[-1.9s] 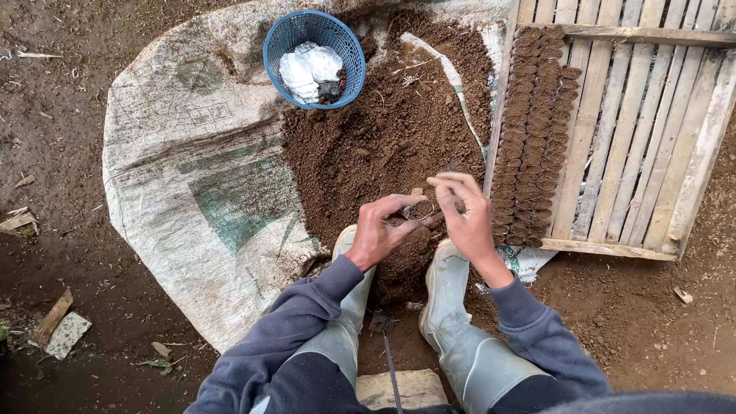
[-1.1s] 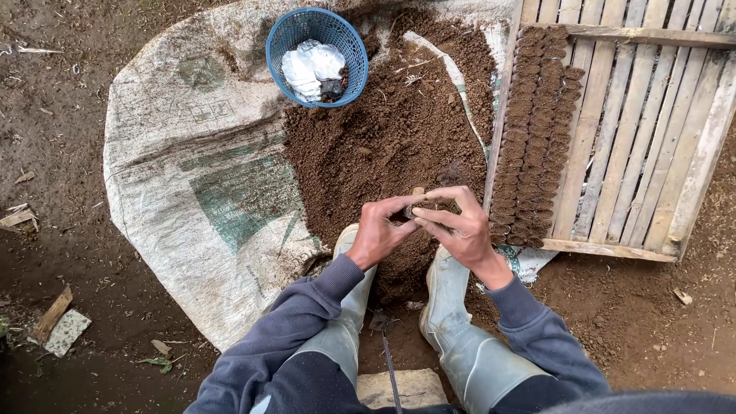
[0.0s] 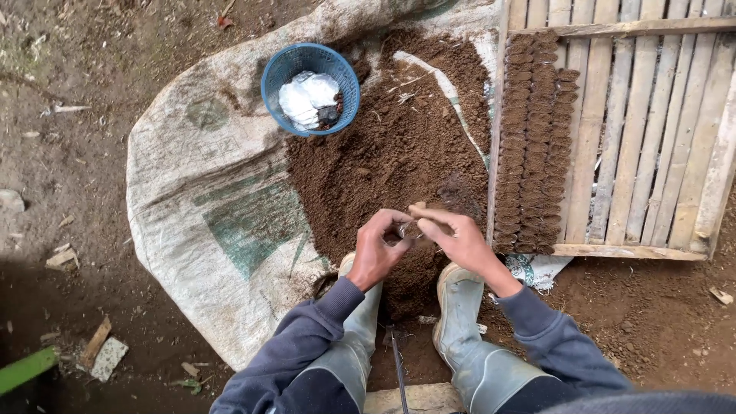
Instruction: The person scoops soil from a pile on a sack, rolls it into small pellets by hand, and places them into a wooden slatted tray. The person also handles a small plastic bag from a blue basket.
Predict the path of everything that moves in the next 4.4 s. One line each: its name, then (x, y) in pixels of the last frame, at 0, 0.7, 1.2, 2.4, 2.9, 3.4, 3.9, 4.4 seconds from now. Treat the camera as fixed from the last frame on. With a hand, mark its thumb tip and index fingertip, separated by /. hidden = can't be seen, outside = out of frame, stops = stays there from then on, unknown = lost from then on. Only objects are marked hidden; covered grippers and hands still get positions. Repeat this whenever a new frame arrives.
small soil-filled plastic bag: (412, 229) (526, 137) (568, 59) stops
small clear plastic bag: hidden hidden hidden hidden (449, 191) (430, 233) stops
left hand: (412, 236)/(409, 218) (419, 244)/(410, 211) (400, 251)/(395, 231) (406, 251)/(402, 238) (410, 227)/(406, 214) (428, 221)/(429, 218) (421, 221)/(424, 224) (420, 221)/(422, 223)
right hand: (419, 219)/(411, 208) (535, 138)/(523, 127) (577, 54)/(573, 48) (560, 79)/(547, 78) (456, 184)/(453, 181) (438, 229)/(436, 217) (434, 216)/(428, 217) (439, 218)/(435, 213)

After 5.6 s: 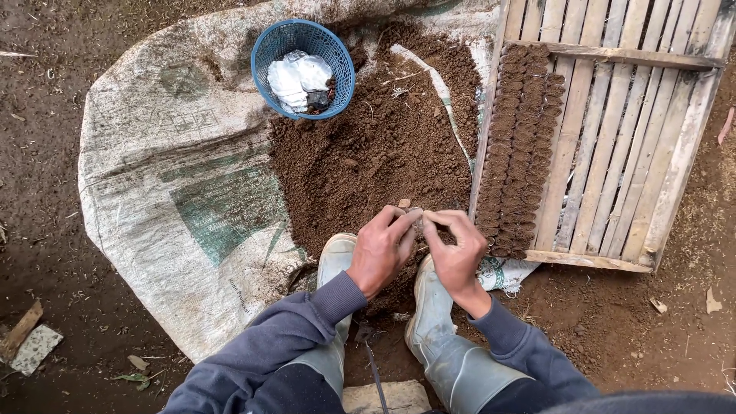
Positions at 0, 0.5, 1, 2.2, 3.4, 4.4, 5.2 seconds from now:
small clear plastic bag: (419, 222) (409, 211) (368, 191) (365, 200) (366, 203) (371, 216) (372, 223)
left hand: (410, 227)/(420, 216) (409, 217)/(402, 212) (373, 200)/(362, 185) (370, 210)/(360, 193) (368, 210)/(360, 193) (371, 221)/(374, 220) (368, 231)/(373, 217)
right hand: (426, 220)/(426, 215) (415, 225)/(414, 219) (381, 245)/(375, 229) (361, 220)/(353, 197) (395, 213)/(379, 206) (378, 221)/(381, 224) (391, 219)/(383, 212)

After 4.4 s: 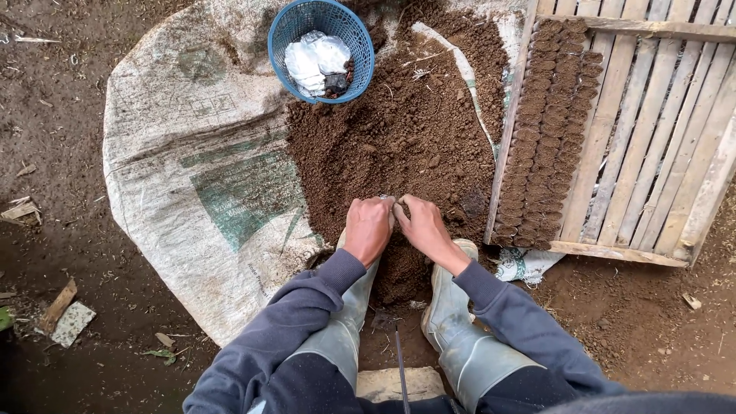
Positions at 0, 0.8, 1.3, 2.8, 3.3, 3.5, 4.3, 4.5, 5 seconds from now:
small clear plastic bag: (389, 202) (390, 209) (396, 212) (401, 206) (393, 210) (395, 212) (371, 205) (374, 206) (384, 208)
left hand: (389, 208)/(392, 207) (385, 218)/(391, 204) (395, 217)/(399, 203) (404, 216)/(402, 202) (383, 187)/(396, 206) (387, 192)/(409, 206) (356, 186)/(379, 201) (362, 185)/(388, 199) (369, 189)/(385, 205)
right hand: (396, 209)/(399, 211) (409, 207)/(401, 199) (393, 211)/(403, 203) (413, 207)/(415, 205) (397, 218)/(396, 196) (397, 214)/(401, 202) (388, 217)/(391, 189) (385, 242)/(385, 213) (416, 208)/(406, 208)

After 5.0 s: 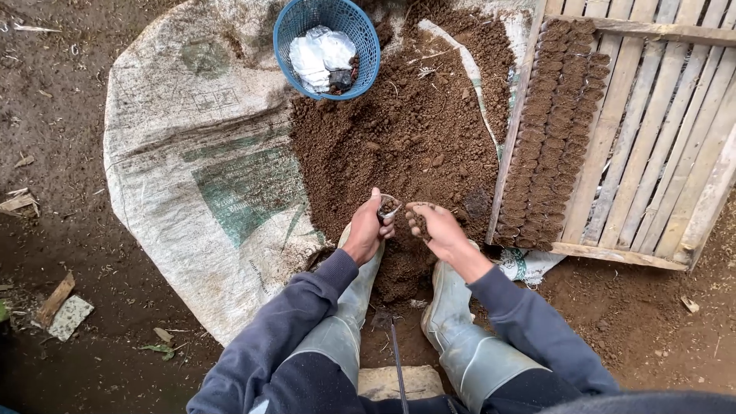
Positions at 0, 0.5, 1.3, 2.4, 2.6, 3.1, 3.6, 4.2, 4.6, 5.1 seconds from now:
small clear plastic bag: (388, 208) (389, 209) (388, 211) (394, 214) (397, 214) (396, 210) (405, 216) (403, 212) (410, 209) (411, 207)
left hand: (373, 189)/(388, 205) (378, 191)/(386, 205) (376, 188)/(387, 206) (390, 193)/(400, 211) (393, 194)/(405, 208) (389, 192)/(402, 205) (405, 198)/(418, 210) (400, 194)/(415, 202) (426, 229)/(418, 205) (412, 214)/(417, 197)
right hand: (419, 209)/(410, 208) (419, 212)/(407, 204) (423, 204)/(412, 189) (414, 214)/(398, 204) (402, 219)/(404, 215) (408, 215)/(410, 211) (414, 215)/(409, 206) (413, 216)/(410, 214) (431, 214)/(424, 211) (416, 221)/(414, 211)

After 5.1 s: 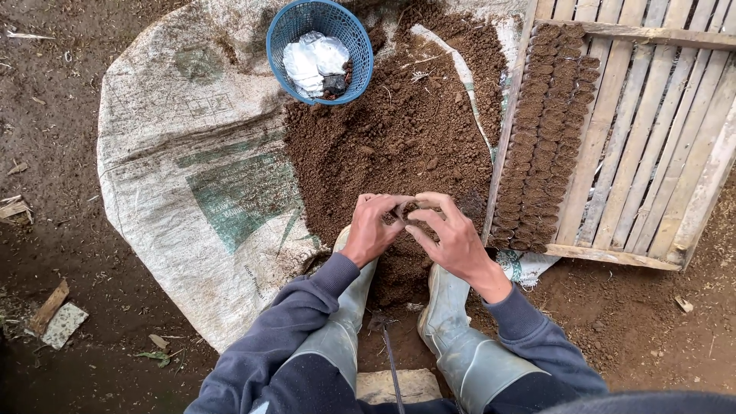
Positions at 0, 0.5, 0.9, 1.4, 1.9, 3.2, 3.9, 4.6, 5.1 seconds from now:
small clear plastic bag: (405, 212) (377, 190) (378, 191) (394, 198) (403, 209) (401, 215) (403, 210) (408, 216) (408, 218)
left hand: (406, 218)/(411, 202) (390, 194)/(382, 180) (391, 197)/(380, 185) (405, 206)/(397, 186) (407, 215)/(405, 195) (404, 220)/(410, 202) (406, 218)/(404, 199) (410, 216)/(413, 205) (407, 221)/(411, 206)
right hand: (410, 226)/(408, 216) (411, 216)/(411, 200) (398, 234)/(386, 207) (403, 237)/(391, 227) (417, 222)/(412, 209) (411, 195)/(407, 184) (415, 210)/(411, 203) (421, 209)/(414, 204) (411, 225)/(411, 204)

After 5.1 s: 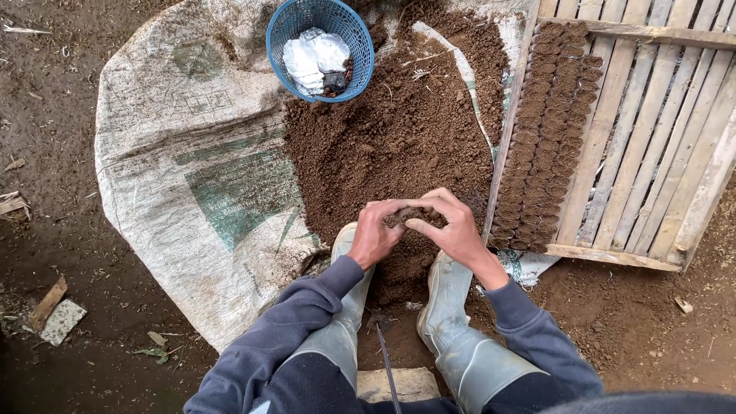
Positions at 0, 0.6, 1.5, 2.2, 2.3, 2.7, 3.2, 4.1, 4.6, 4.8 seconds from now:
small clear plastic bag: (407, 215) (403, 214) (409, 211) (418, 215) (420, 214) (430, 209) (628, 59) (599, 40) stops
left hand: (406, 219)/(410, 204) (404, 219)/(410, 202) (411, 216)/(413, 198) (412, 223)/(416, 207) (413, 222)/(416, 206) (430, 223)/(419, 197) (398, 242)/(394, 226) stops
right hand: (409, 222)/(410, 202) (413, 214)/(410, 208) (422, 215)/(420, 204) (417, 216)/(416, 203) (422, 215)/(420, 203) (443, 204)/(428, 195) (640, 67)/(638, 51) (598, 46)/(587, 38) (609, 47)/(594, 32) (623, 66)/(614, 50)

